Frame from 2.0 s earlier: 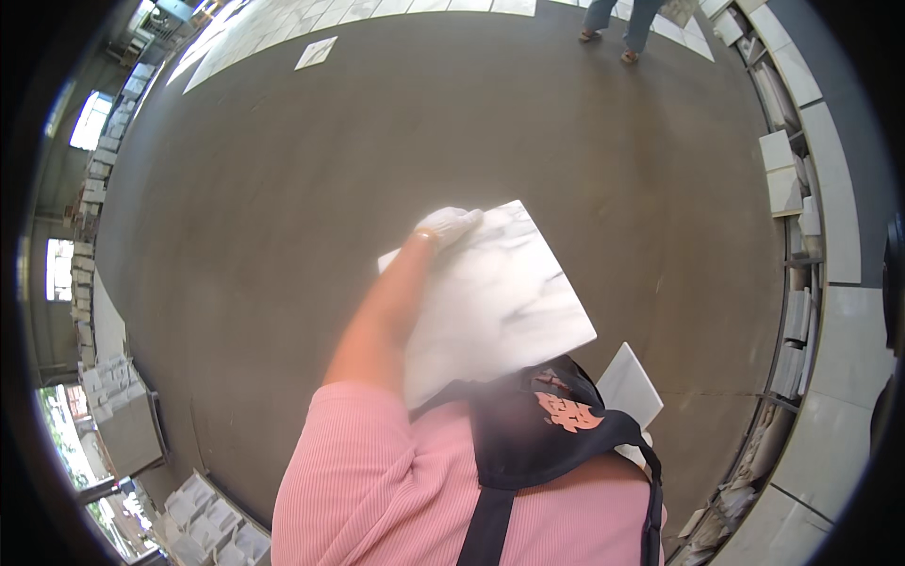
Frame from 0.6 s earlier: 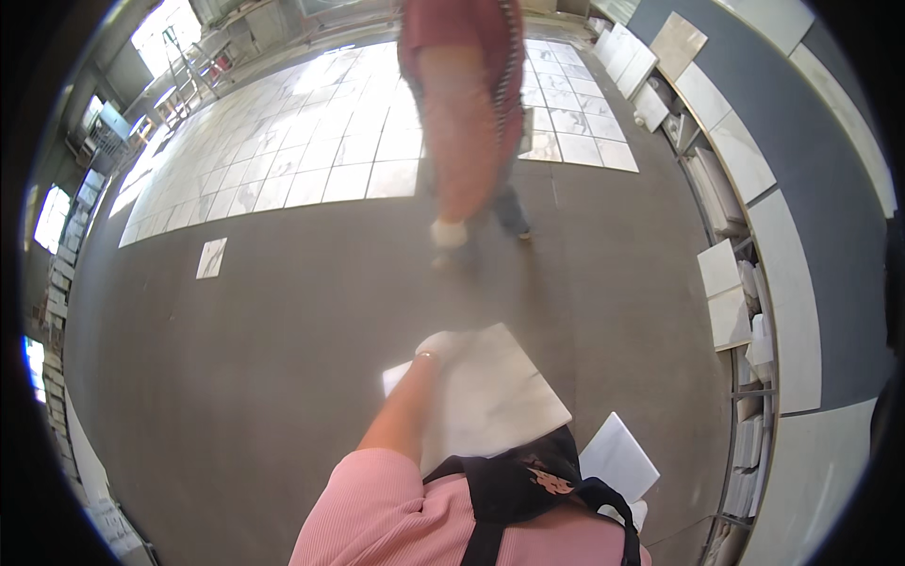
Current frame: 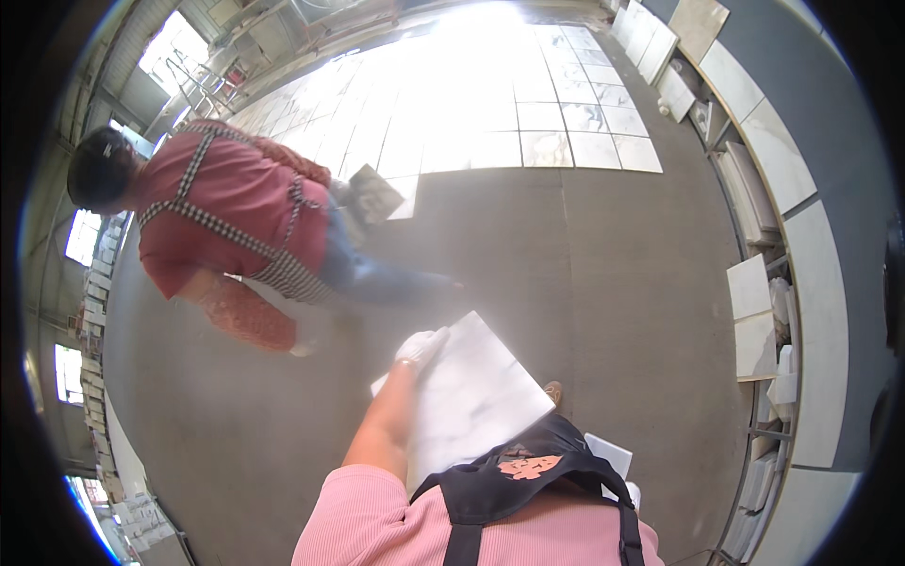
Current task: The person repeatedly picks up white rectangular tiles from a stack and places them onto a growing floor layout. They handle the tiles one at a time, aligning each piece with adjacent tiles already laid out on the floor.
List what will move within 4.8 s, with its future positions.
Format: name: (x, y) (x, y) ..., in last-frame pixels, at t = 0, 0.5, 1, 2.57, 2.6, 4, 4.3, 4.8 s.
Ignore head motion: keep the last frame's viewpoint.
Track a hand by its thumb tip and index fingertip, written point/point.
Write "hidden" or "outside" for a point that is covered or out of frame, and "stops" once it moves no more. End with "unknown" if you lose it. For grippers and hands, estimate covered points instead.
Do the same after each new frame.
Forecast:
white marble tile with gray veins: (464, 399) (473, 350) (442, 282) (409, 249) stops
plain white marble tile: (605, 464) (648, 330) (619, 207) (431, 166) (431, 166) (444, 198) stops
left hand: (443, 332)/(436, 342) (444, 278)/(440, 294) (412, 228)/(412, 246) (379, 248)/(386, 260) (382, 250)/(388, 262) (384, 259)/(391, 270) stops
right hand: (608, 494)/(615, 493) (658, 363)/(666, 363) (648, 244)/(653, 244) (447, 175)/(450, 177) (447, 176)/(449, 179) (470, 198)/(474, 202) (477, 205)/(482, 210) (474, 203)/(479, 209)

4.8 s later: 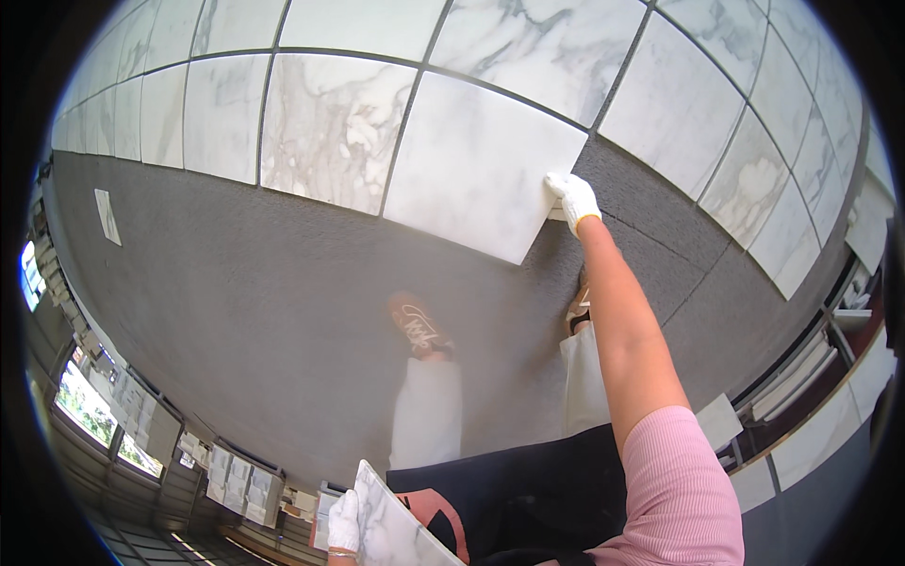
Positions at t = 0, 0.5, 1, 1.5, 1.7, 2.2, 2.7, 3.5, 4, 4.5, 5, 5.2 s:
white marble tile with gray veins: (392, 533) (400, 536) (409, 553) (377, 557) (365, 521) (578, 481) (560, 475) (505, 497) (599, 484) (615, 443) (588, 451) (582, 455)
left hand: (349, 492)/(364, 495) (351, 491)/(364, 496) (355, 493)/(369, 499) (321, 485)/(346, 477) (276, 464)/(298, 446) (398, 475)/(424, 454) (456, 485)/(452, 467) (324, 499)/(387, 483) (505, 516)/(522, 495) (559, 466)/(549, 451) (501, 455)/(498, 447) (491, 458)/(495, 452)
right hand: (548, 177)/(550, 182) (557, 182)/(571, 191) (490, 399)/(492, 394) outside/(374, 565) outside/(399, 534) (692, 450)/(674, 422) (659, 447)/(649, 423) (645, 467)/(622, 442) (691, 442)/(674, 424) (668, 420)/(656, 411) (658, 443)/(641, 435) (651, 452)/(636, 442)

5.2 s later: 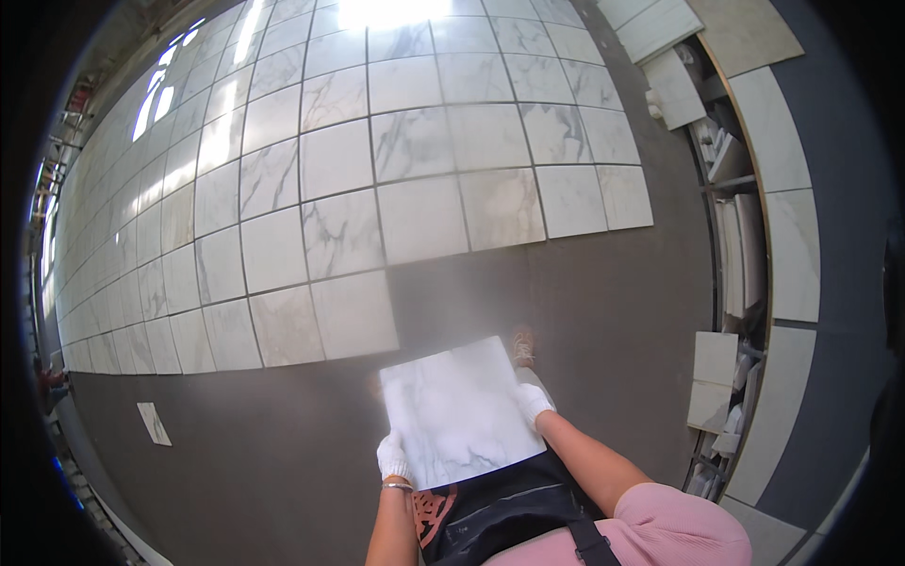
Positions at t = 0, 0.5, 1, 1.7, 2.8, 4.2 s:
white marble tile with gray veins: (457, 413) (459, 413) (480, 410) (464, 406) (473, 406) (461, 386)
left hand: (394, 429)/(405, 433) (393, 426)/(405, 430) (421, 422)/(433, 427) (404, 431)/(417, 437) (413, 425)/(418, 429) (406, 395)/(411, 401)
right hand: (506, 389)/(508, 395) (502, 395)/(509, 400) (532, 380)/(529, 386) (516, 369)/(517, 371) (525, 377)/(525, 378) (515, 368)/(513, 375)

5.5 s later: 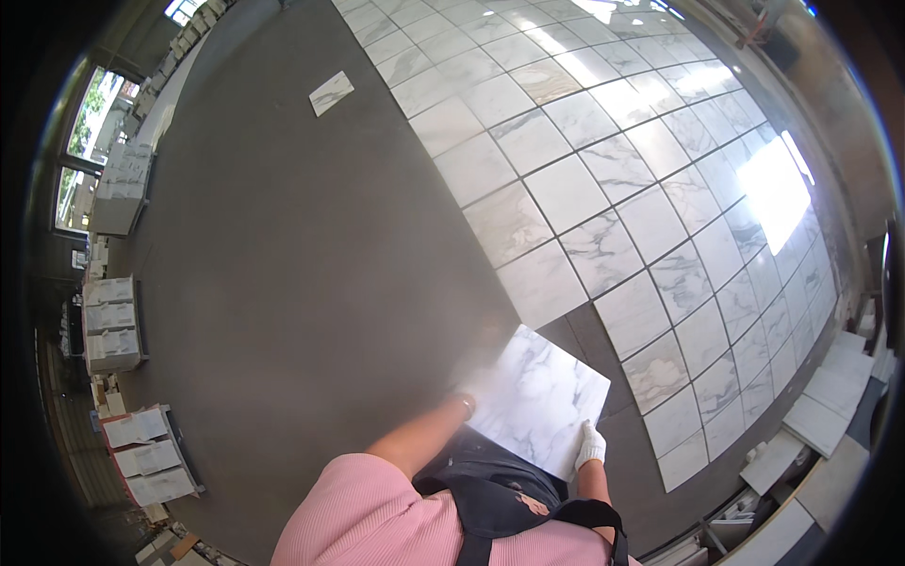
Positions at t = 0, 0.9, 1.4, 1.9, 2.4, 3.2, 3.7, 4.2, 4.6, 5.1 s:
white marble tile with gray veins: (537, 400) (563, 389) (559, 392) (555, 397) (546, 391) (441, 337) (383, 294) (361, 226) (363, 202) (363, 195)
left hand: (497, 373)/(491, 379) (520, 369)/(507, 374) (526, 378)/(505, 380) (522, 375)/(500, 380) (508, 373)/(494, 373) (388, 330)/(386, 326) (347, 270)/(346, 282) (329, 195)/(329, 206) (337, 165)/(339, 176) (346, 159)/(342, 167)
right hand: (586, 419)/(580, 425) (612, 418)/(603, 421) (608, 418)/(599, 424) (602, 418)/(594, 425) (597, 410)/(589, 416) (495, 359)/(499, 366) (420, 312)/(424, 329) (394, 245)/(394, 257) (387, 221)/(388, 237) (378, 225)/(377, 236)

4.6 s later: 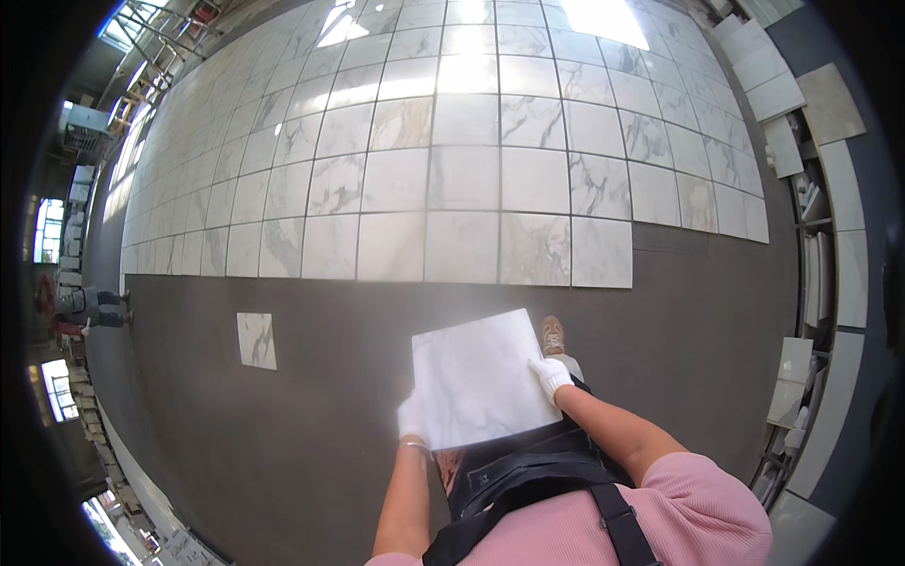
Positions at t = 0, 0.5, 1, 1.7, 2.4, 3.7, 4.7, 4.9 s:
white marble tile with gray veins: (484, 379) (439, 373) (450, 347) (455, 323) stops
left hand: (419, 388)/(428, 392) (394, 373)/(394, 381) (410, 355)/(410, 357) (424, 327)/(420, 331) (428, 331)/(422, 336) (433, 353)/(422, 352) stops
right hand: (527, 363)/(533, 370) (489, 374)/(494, 380) (490, 353)/(493, 356) (496, 330)/(497, 334) (499, 329)/(505, 337) (497, 323)/(505, 326) stops

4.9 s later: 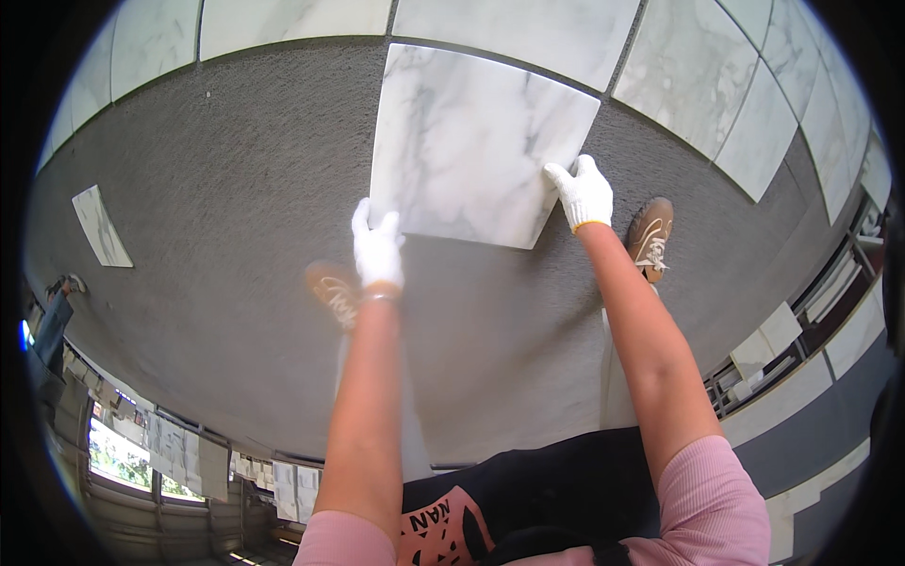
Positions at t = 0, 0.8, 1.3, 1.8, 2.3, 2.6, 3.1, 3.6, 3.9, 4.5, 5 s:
left hand: (393, 215)/(366, 200) (400, 217)/(371, 202) (370, 330)/(356, 306) (393, 474)/(385, 457) (319, 497)/(318, 478) (335, 507)/(330, 489) (316, 538)/(307, 511) (240, 524)/(225, 489) (233, 492)/(224, 460) (298, 506)/(290, 480) (396, 561)/(398, 548)
right hand: (549, 166)/(573, 179) (551, 168)/(574, 175) (561, 299)/(576, 275) (588, 407)/(596, 422) outside/(495, 537) outside/(436, 565) (643, 492)/(643, 488) (487, 518)/(490, 513) (503, 536)/(506, 524) (428, 512)/(430, 504) (432, 504)/(432, 497)

